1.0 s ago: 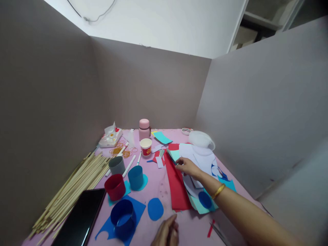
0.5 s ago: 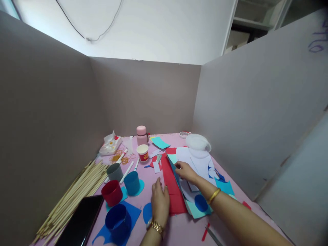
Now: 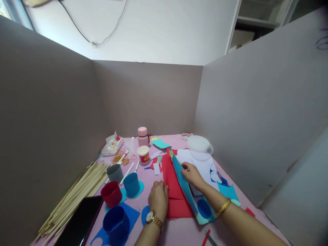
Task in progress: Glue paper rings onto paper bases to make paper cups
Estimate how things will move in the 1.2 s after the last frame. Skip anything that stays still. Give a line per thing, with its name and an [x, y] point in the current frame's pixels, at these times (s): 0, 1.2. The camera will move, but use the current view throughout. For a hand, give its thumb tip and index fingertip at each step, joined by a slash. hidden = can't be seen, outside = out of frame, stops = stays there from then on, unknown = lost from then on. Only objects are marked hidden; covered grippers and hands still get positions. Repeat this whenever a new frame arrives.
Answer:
large red paper sheet: [174, 186] [170, 179]
left hand: [168, 187]/[165, 186] [166, 180]/[165, 186]

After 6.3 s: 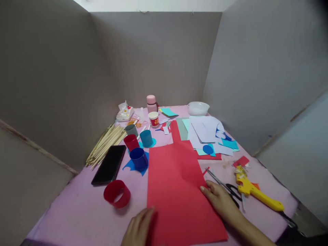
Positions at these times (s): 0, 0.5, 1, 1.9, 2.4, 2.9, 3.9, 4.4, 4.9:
large red paper sheet: [179, 191] [179, 182] [182, 195] [180, 189] stops
red paper ring: [117, 194] [117, 194] [117, 194] [163, 236] [164, 233] [165, 230] [164, 231] [166, 238] [164, 236]
right hand: [199, 186]/[207, 195] [205, 185]/[202, 183] [211, 197]/[208, 187] [194, 221]/[190, 205] [188, 245]/[181, 215] [193, 238]/[183, 212] outside/[172, 217] outside/[170, 223] outside/[167, 223]

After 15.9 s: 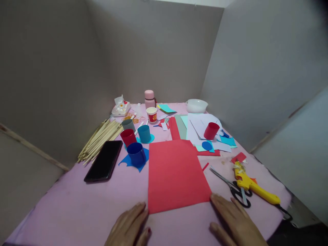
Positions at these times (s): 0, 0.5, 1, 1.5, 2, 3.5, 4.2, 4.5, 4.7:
large red paper sheet: [175, 174] [175, 173] [182, 188] [180, 188] [181, 188] [182, 180] stops
red paper ring: [211, 131] [211, 130] [201, 157] [169, 229] [160, 235] [170, 243] [165, 237] [164, 232] [161, 231]
left hand: [149, 228]/[149, 205] [155, 206]/[156, 182] outside/[164, 245] outside/[151, 229] outside/[149, 226] outside/[153, 220] outside/[160, 221] outside outside
right hand: [214, 221]/[211, 197] [210, 132]/[216, 123] [214, 163]/[216, 163] [188, 241]/[186, 232] outside/[171, 235] outside/[169, 210] outside/[166, 209] outside/[166, 207] outside/[166, 206]

